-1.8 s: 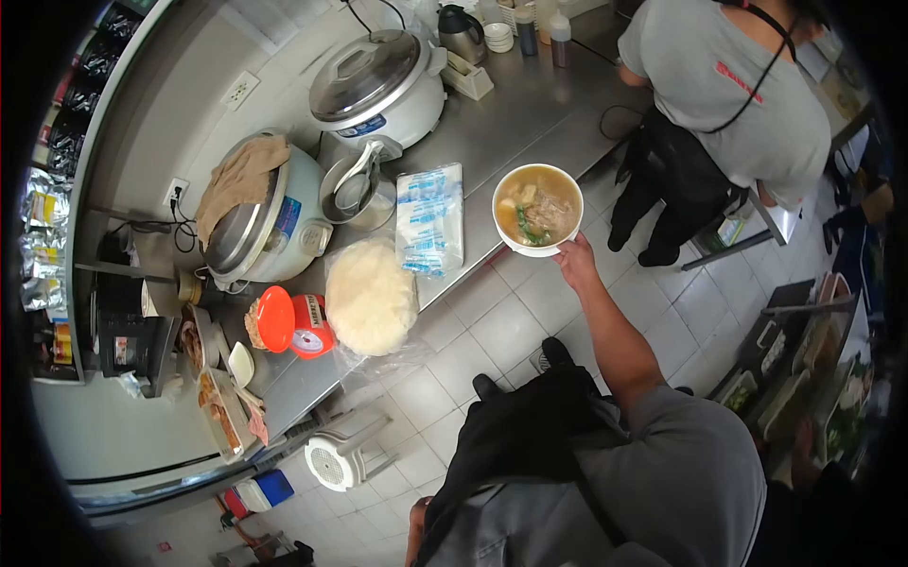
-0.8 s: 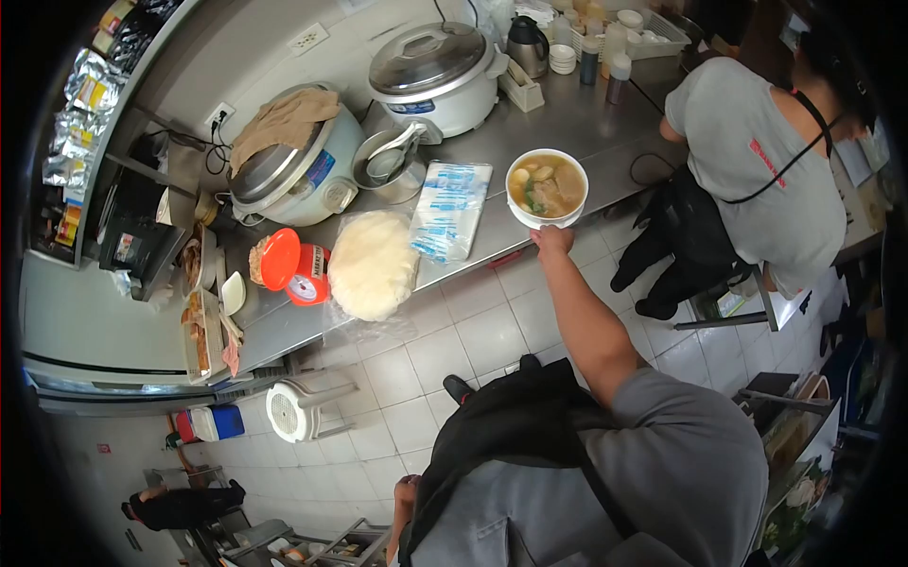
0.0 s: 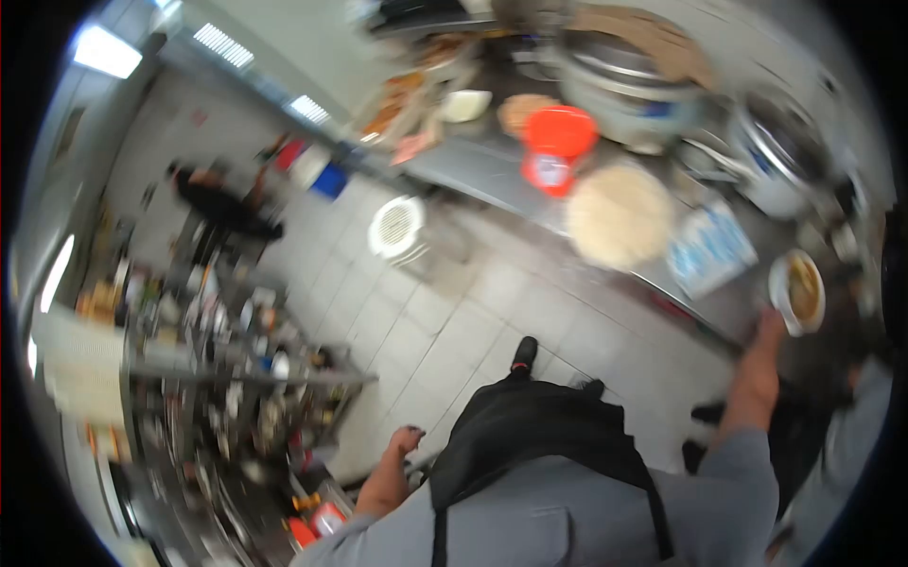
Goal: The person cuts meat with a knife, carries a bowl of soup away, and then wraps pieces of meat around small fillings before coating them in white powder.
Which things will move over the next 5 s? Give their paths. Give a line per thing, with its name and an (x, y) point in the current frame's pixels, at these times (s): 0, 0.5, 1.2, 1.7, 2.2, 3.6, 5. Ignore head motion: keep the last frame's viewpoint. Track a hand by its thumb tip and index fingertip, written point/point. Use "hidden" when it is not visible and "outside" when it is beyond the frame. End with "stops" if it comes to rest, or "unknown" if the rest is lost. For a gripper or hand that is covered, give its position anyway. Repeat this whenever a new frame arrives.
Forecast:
left hand: (425, 433)/(420, 434) (367, 408)/(371, 413) (278, 321)/(280, 329) (325, 360)/(330, 366) (222, 303)/(224, 307) (224, 304)/(229, 307) (208, 349)/(210, 349)
right hand: (779, 305)/(777, 303) (542, 301)/(546, 301) (439, 229)/(442, 231) (268, 242)/(273, 241) (296, 209)/(299, 207) (220, 345)/(222, 349) (206, 351)/(207, 355)

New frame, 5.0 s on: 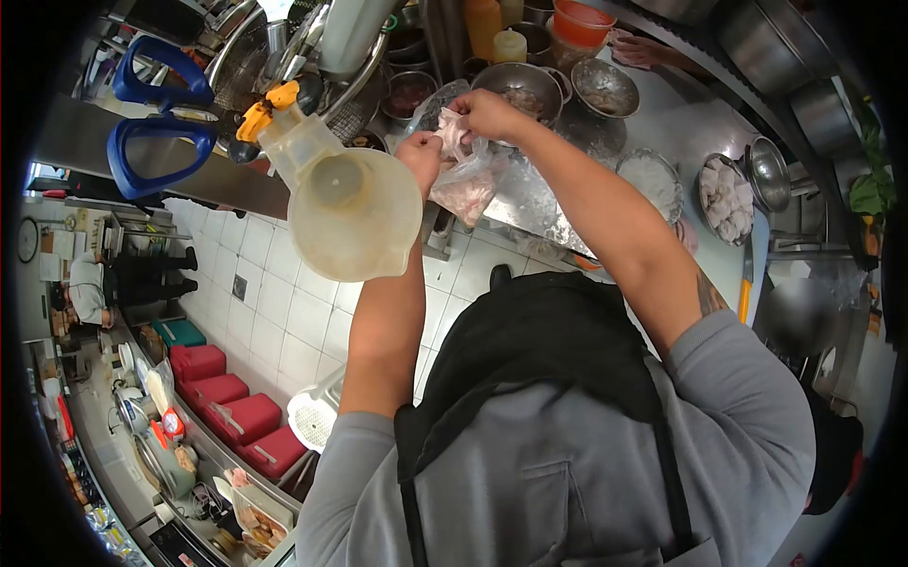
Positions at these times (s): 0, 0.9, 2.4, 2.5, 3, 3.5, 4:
long strip of raw meat: (453, 135) (442, 145) (560, 83) (578, 97) (593, 144) (601, 139) (611, 107)
clear plastic bag of raw meat: (463, 170) (458, 170) (456, 145) stops
left hand: (437, 140)/(441, 142) (440, 132)/(443, 136) (537, 87)/(515, 49) (568, 93)/(561, 65) (554, 119)/(545, 117) (616, 159)/(603, 132) (619, 108)/(606, 102)
right hand: (454, 127)/(446, 120) (444, 141)/(450, 135) (567, 40)/(555, 39) (584, 56)/(574, 54) (613, 141)/(602, 132) (608, 130)/(582, 110) (620, 118)/(608, 106)

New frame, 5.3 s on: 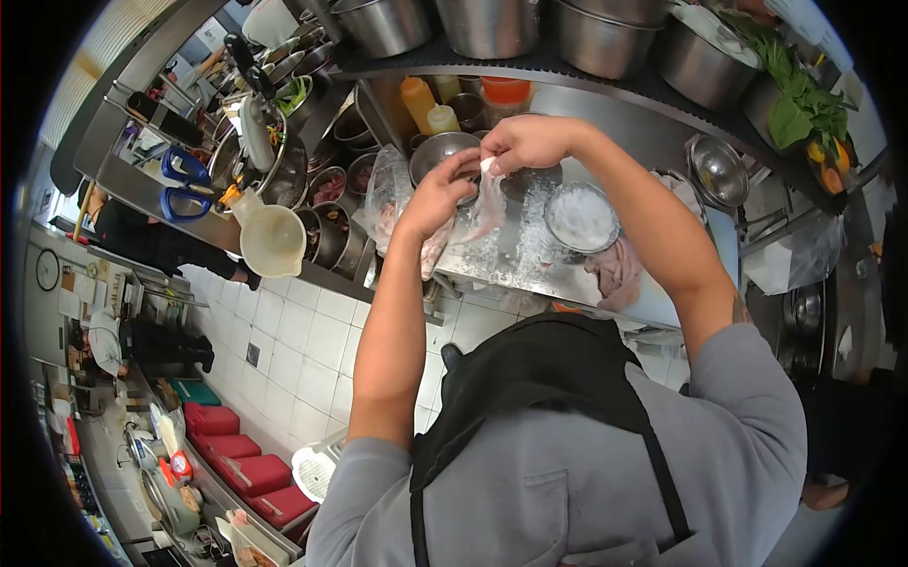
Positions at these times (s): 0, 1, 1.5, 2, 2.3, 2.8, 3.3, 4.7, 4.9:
long strip of raw meat: (488, 198) (474, 196) (473, 191) (485, 166) (503, 176) (507, 173) (493, 206) (491, 195) (487, 197)
left hand: (472, 184)/(477, 159) (473, 178)/(477, 184) (463, 161)/(471, 164) (485, 185)/(463, 151) (509, 204)/(511, 191) (498, 210)/(489, 198) (496, 170)/(491, 167) (490, 172)/(494, 186) (479, 170)/(490, 171)
right hand: (495, 174)/(498, 173) (484, 147)/(489, 142) (483, 184)/(482, 185) (489, 149)/(486, 151) (504, 135)/(497, 136) (527, 133)/(520, 134) (499, 177)/(494, 167) (494, 170)/(484, 172) (492, 174)/(489, 177)

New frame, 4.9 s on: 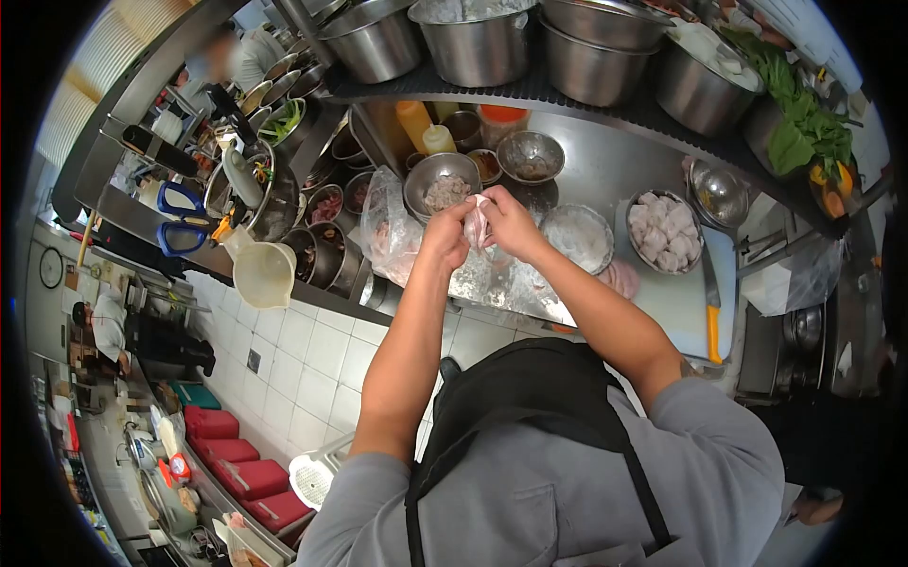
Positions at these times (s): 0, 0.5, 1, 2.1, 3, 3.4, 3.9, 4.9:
long strip of raw meat: (477, 224) (459, 209) (465, 208) (450, 218) (404, 198) (421, 178) (466, 260) (427, 248)
left hand: (469, 197)/(480, 198) (462, 186)/(465, 181) (473, 190)/(477, 181) (449, 215)/(451, 210) (395, 163)/(406, 169) (390, 136)/(402, 138) (446, 224)/(448, 213) (405, 215)/(410, 222)
right hand: (481, 201)/(478, 204) (510, 248)/(513, 247) (478, 193)/(469, 196) (460, 218)/(469, 218) (456, 186)/(450, 177) (444, 227)/(441, 225) (496, 235)/(502, 240) (414, 221)/(422, 218)

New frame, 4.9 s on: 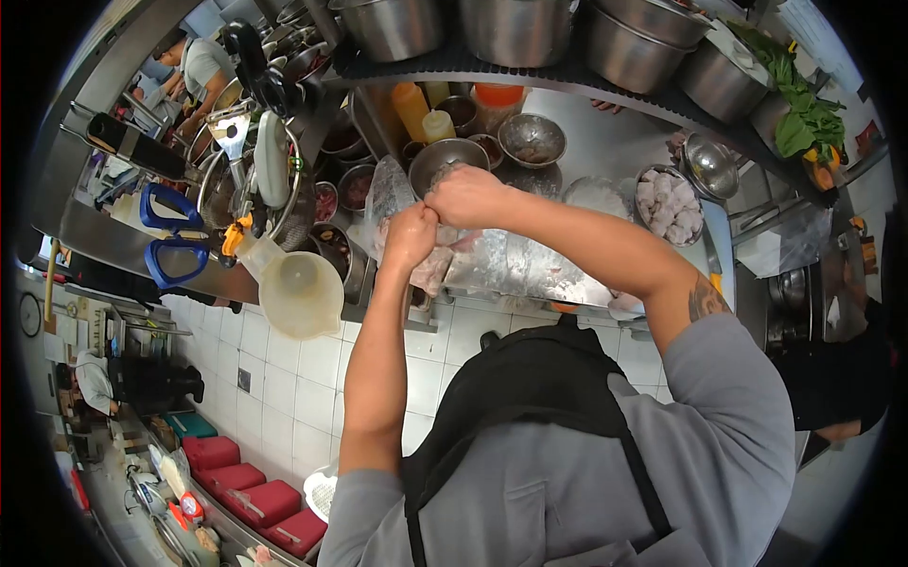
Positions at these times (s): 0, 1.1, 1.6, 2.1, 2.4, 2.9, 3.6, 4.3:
long strip of raw meat: (457, 241) (437, 212) (496, 206) (537, 224) (541, 221) (531, 229) (516, 227) (520, 220)
left hand: (430, 206)/(432, 214) (418, 181)/(434, 176) (465, 199)/(457, 195) (532, 226)/(538, 228) (536, 236)/(539, 246) (522, 257)/(527, 262) (515, 275)/(512, 264) (518, 275)/(515, 279)
right hand: (442, 213)/(447, 209) (450, 196)/(441, 183) (493, 179)/(495, 178) (547, 211)/(543, 207) (540, 215)/(547, 218) (542, 207)/(541, 202) (531, 220)/(530, 218) (537, 265)/(535, 259)

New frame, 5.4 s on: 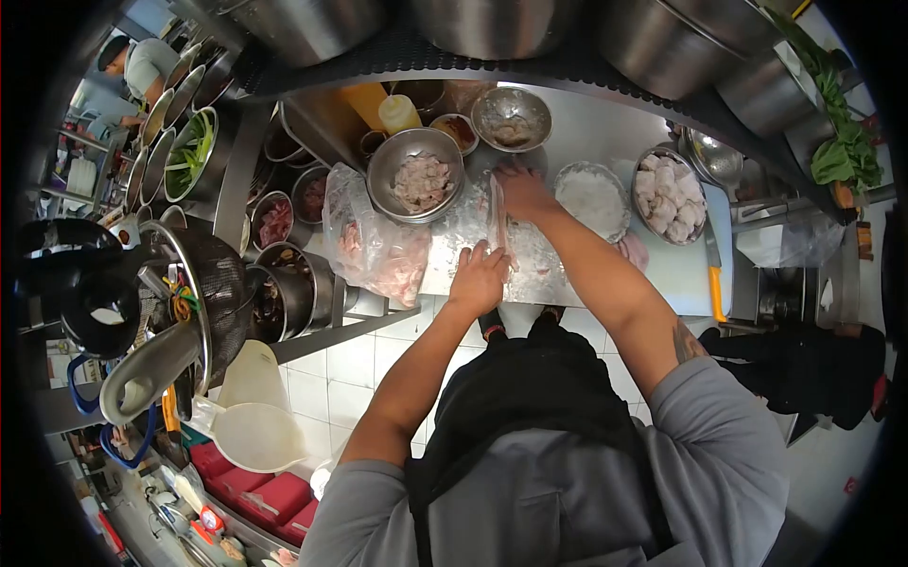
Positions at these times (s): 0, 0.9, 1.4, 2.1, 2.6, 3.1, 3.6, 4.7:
long strip of raw meat: (497, 215) (501, 245) (498, 224) (501, 229) (499, 230) (502, 230) (502, 222) (502, 222)
left hand: (496, 278)/(506, 256) (485, 269)/(494, 247) (484, 226)/(488, 204) (493, 215)/(494, 194) (497, 212)/(496, 185) (488, 212)/(490, 190) (489, 249)/(496, 221) (496, 251)/(496, 223)
right hand: (505, 194)/(498, 174) (428, 181)/(414, 172) (507, 224)/(505, 217) (512, 182)/(515, 178) (511, 226)/(511, 219) (512, 220)/(516, 213) (517, 179)/(518, 176) (526, 189)/(544, 181)

